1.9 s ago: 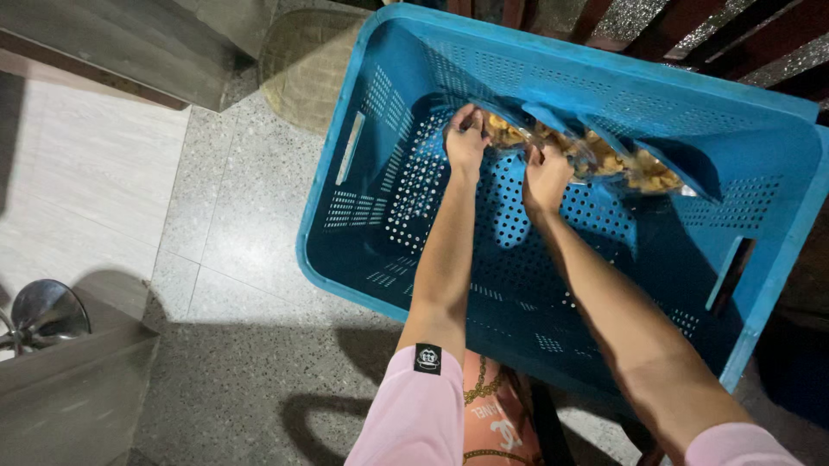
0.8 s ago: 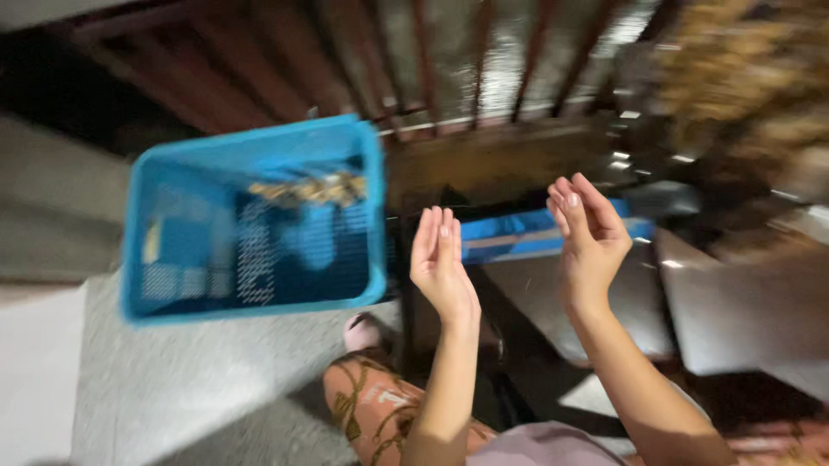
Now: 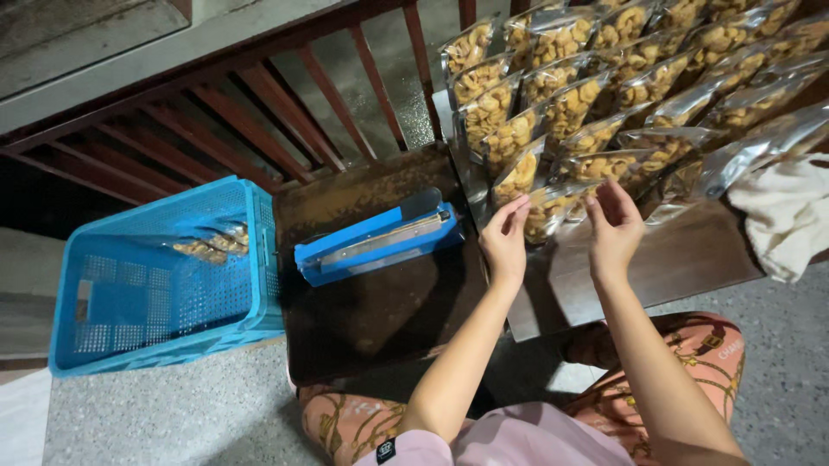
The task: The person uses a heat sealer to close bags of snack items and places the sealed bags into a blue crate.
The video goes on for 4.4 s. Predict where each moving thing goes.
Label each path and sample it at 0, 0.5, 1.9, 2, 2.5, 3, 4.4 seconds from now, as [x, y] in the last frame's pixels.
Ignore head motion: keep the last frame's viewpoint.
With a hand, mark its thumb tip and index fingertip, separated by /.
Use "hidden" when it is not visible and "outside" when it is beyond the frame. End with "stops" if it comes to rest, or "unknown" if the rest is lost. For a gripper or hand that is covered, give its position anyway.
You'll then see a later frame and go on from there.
blue heat sealer with black handle: [378, 241] [378, 241] [378, 241] [378, 241] [378, 241] [395, 256] [403, 252]
clear foil-backed snack bag: [554, 212] [486, 259] [398, 313] [396, 314] [394, 311] stops
left hand: [524, 206]/[524, 197] [446, 238]/[450, 228] [375, 291]/[374, 286] [372, 291]/[375, 285] [373, 289]/[374, 283] [368, 289]/[368, 282] [366, 291]/[365, 283]
right hand: [591, 198]/[608, 178] [532, 220]/[533, 213] [419, 259]/[424, 258] [421, 259]/[425, 259] [471, 216]/[480, 202] [478, 198]/[480, 202] [484, 203]/[484, 206]

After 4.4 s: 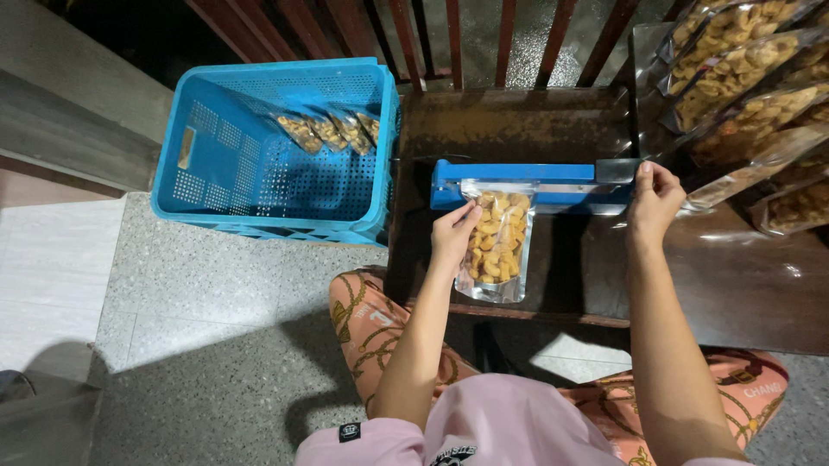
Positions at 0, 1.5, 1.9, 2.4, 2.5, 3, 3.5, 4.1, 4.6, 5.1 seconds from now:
left hand: [479, 210]/[475, 202] [484, 218]/[472, 208] [501, 244]/[482, 214] [495, 243]/[472, 214] [492, 243]/[471, 215] [490, 253]/[479, 224] stops
right hand: [646, 163]/[640, 167] [647, 164]/[640, 166] [646, 165]/[640, 166] [644, 164]/[639, 166] [645, 163]/[639, 166] [646, 163]/[640, 165] [658, 145]/[657, 146] [655, 135]/[660, 136] [646, 161]/[645, 163] [647, 163]/[644, 166]

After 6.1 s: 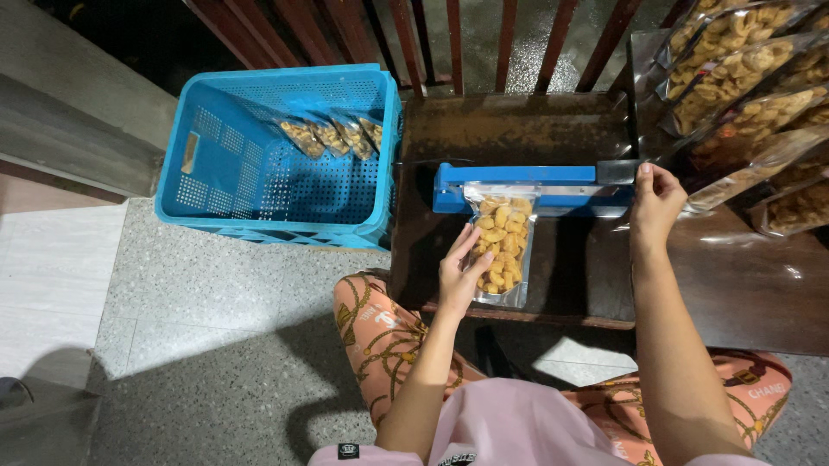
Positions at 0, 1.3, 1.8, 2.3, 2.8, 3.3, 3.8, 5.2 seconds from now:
clear foil-backed snack bag: [500, 245] [501, 244] [510, 241] [520, 243] [505, 244] [506, 239] stops
left hand: [492, 254]/[480, 228] [490, 255]/[478, 229] [498, 256]/[488, 229] [511, 267]/[499, 249] [490, 255]/[493, 251] [497, 243]/[501, 239] [492, 245]/[495, 239] [509, 259]/[477, 223]
right hand: [645, 164]/[639, 167] [644, 163]/[638, 165] [575, 236]/[554, 224] [521, 287]/[541, 239] [500, 304]/[499, 267] [648, 184]/[664, 167] [646, 148]/[647, 144] [643, 157]/[644, 153]

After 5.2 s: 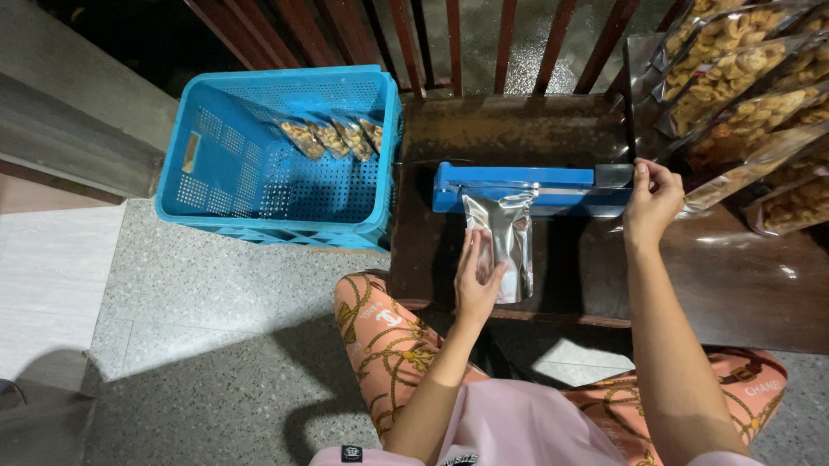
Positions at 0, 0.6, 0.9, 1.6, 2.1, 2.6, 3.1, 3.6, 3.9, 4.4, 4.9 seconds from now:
right hand: [640, 165]/[641, 161] [641, 164]/[640, 161] [641, 164]/[639, 161] [641, 166]/[640, 161] [648, 152]/[651, 148] [654, 117]/[657, 107] [641, 163]/[641, 159] stops

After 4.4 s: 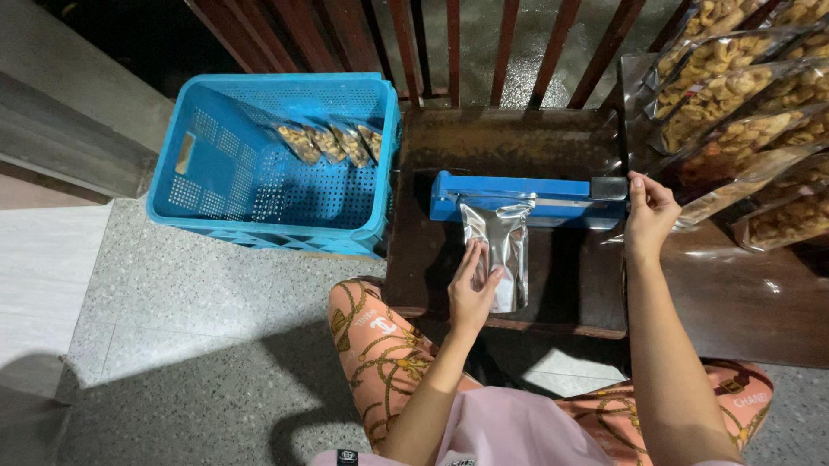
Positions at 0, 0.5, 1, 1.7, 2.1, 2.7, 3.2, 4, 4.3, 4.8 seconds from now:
blue heat sealer with black handle: [528, 198] [530, 199] [531, 199] [521, 181] stops
clear foil-backed snack bag: [496, 252] [498, 252] [498, 252] [524, 266] [516, 254] [385, 204] [300, 144] [296, 143] [289, 140] [274, 108]
left hand: [501, 271]/[478, 242] [501, 271]/[478, 242] [502, 270]/[479, 242] [519, 299]/[501, 264] [506, 300]/[483, 263] [372, 218]/[351, 192] [275, 149]/[275, 142] [278, 127]/[282, 117] [270, 127]/[278, 121] [322, 123]/[317, 110]
right hand: [635, 178]/[631, 175] [636, 178]/[633, 175] [635, 179]/[632, 176] [571, 258]/[545, 256] [552, 267]/[520, 263] [400, 209]/[410, 180] [316, 149]/[320, 141] [309, 155]/[315, 158] [319, 161]/[321, 165] [377, 115]/[382, 103]

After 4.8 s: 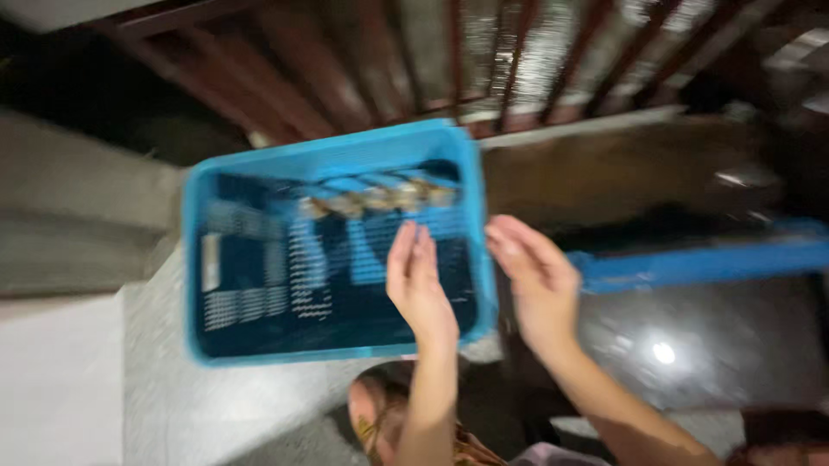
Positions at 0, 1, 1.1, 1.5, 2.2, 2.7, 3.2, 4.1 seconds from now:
clear foil-backed snack bag: hidden outside outside outside outside [717, 377] [680, 354] [669, 339]
left hand: [419, 249]/[407, 229] outside outside outside outside [680, 336]/[665, 318] [676, 342]/[673, 325] [658, 312]/[656, 301]
right hand: [509, 248]/[505, 224] outside outside outside outside [776, 353]/[772, 314] [715, 322]/[712, 297] outside

